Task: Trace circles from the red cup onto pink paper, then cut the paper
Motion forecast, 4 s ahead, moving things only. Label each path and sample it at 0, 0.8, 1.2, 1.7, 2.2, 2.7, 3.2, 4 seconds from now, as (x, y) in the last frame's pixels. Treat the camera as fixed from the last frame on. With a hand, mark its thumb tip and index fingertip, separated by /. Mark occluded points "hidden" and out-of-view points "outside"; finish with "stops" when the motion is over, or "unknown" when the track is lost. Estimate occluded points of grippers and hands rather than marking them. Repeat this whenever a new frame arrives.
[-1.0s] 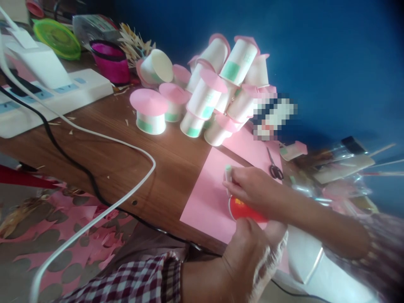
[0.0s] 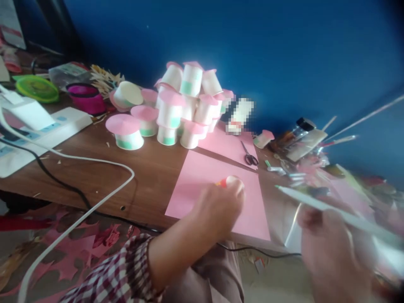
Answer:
red paper cup: (227, 184) (240, 199) stops
white marker with green end: (335, 214) (217, 231) (215, 223) (214, 222) (218, 228) (245, 240) (218, 227) (219, 223)
left hand: (228, 202)/(236, 193) (232, 193)/(244, 192) (233, 193)/(243, 188) (233, 194)/(243, 188) (230, 195)/(242, 187) stops
right hand: (326, 209)/(315, 203) (221, 233)/(214, 219) (220, 227)/(212, 218) (218, 226)/(212, 219) (222, 230)/(217, 226) (243, 238)/(238, 228) (225, 228)/(216, 217) (225, 225)/(218, 212)

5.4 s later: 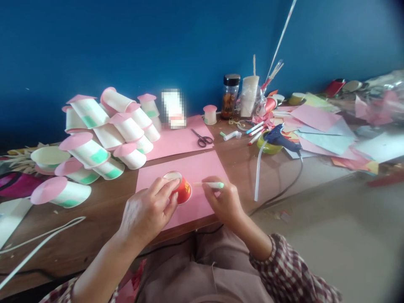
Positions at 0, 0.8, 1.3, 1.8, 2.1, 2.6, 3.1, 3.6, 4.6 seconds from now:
white marker with green end: (211, 185) (207, 186) (205, 195) (202, 211) (199, 216) (189, 224) (204, 223) (220, 221) (220, 217)
right hand: (206, 185)/(202, 184) (203, 186)/(201, 185) (201, 194)/(199, 193) (197, 208)/(195, 208) (194, 213)/(191, 211) (184, 223)/(181, 220) unknown

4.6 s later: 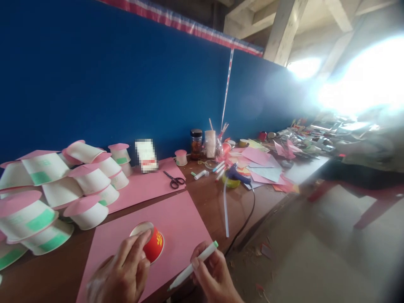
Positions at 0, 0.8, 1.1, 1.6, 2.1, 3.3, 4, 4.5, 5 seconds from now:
white marker with green end: (194, 265) (195, 263) (167, 289) (162, 282) (161, 280) (183, 249) (180, 249) (180, 252) (184, 247)
left hand: (141, 252)/(150, 229) (131, 257)/(149, 231) (130, 256)/(151, 231) (133, 256)/(149, 233) (136, 255)/(148, 233) (132, 258)/(149, 232) stops
right hand: (194, 255)/(195, 264) (188, 267)/(186, 268) (162, 290)/(157, 287) (157, 283)/(153, 282) (158, 278)/(153, 280) (177, 249)/(175, 248) (174, 250)/(172, 249) (173, 252)/(172, 255) (179, 247)/(176, 251)

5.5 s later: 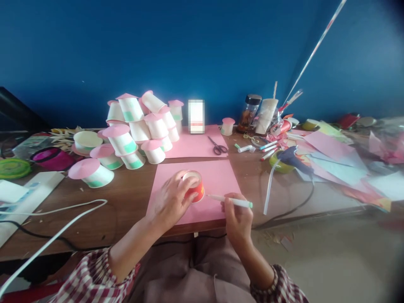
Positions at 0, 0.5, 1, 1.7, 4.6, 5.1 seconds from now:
red paper cup: (194, 187) (167, 187) (229, 229) (225, 187) (222, 185) (222, 185)
white marker with green end: (232, 200) (242, 206) (259, 234) (246, 179) (219, 226) (215, 220)
left hand: (193, 191)/(195, 179) (173, 199)/(145, 175) (226, 252)/(222, 226) (218, 234)/(222, 225) (222, 247)/(216, 252) (218, 230)/(227, 239)
right hand: (228, 198)/(225, 200) (234, 205)/(230, 199) (233, 249)/(245, 231) (230, 188)/(237, 175) unknown

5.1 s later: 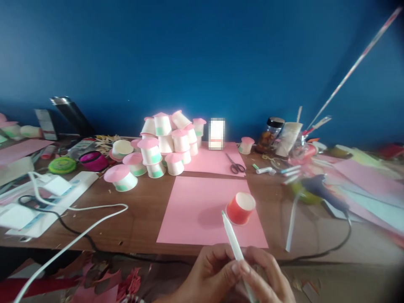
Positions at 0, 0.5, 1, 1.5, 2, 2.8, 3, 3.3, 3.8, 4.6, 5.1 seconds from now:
red paper cup: (241, 208) (241, 208) (241, 208) (241, 208) (239, 207) (235, 205) (233, 204) stops
white marker with green end: (236, 250) (224, 229) (249, 242) (288, 205) (264, 197) (258, 195) (256, 194) (253, 194) stops
left hand: (242, 264)/(250, 276) (225, 230)/(223, 251) (256, 242)/(261, 263) (223, 264)/(230, 253) (203, 246)/(208, 240) (203, 247)/(207, 237) (203, 247)/(207, 238) (200, 246)/(203, 237) stops
right hand: (243, 287)/(239, 264) (253, 256)/(256, 221) (251, 270)/(248, 236) (264, 220)/(278, 202) (242, 212)/(257, 196) (238, 213)/(252, 195) (237, 211)/(250, 194) (235, 212)/(247, 195) (234, 213)/(247, 195) (235, 215)/(247, 196) (234, 211)/(245, 195)

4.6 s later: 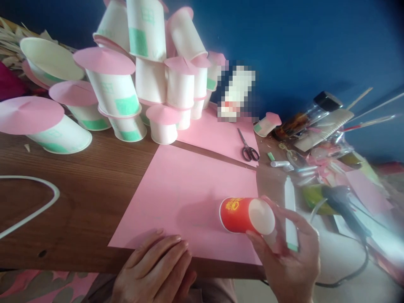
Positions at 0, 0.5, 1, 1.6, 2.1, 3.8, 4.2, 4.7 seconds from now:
white marker with green end: (290, 215) (290, 215) (290, 213) (288, 210) (293, 212) hidden (234, 177) (228, 179)
left hand: (188, 266)/(193, 257) (187, 265)/(193, 254) (187, 263)/(193, 253) (189, 264)/(194, 257) (216, 293)/(227, 283) (284, 290)/(274, 238) (276, 276)/(270, 237) (268, 275)/(264, 242)

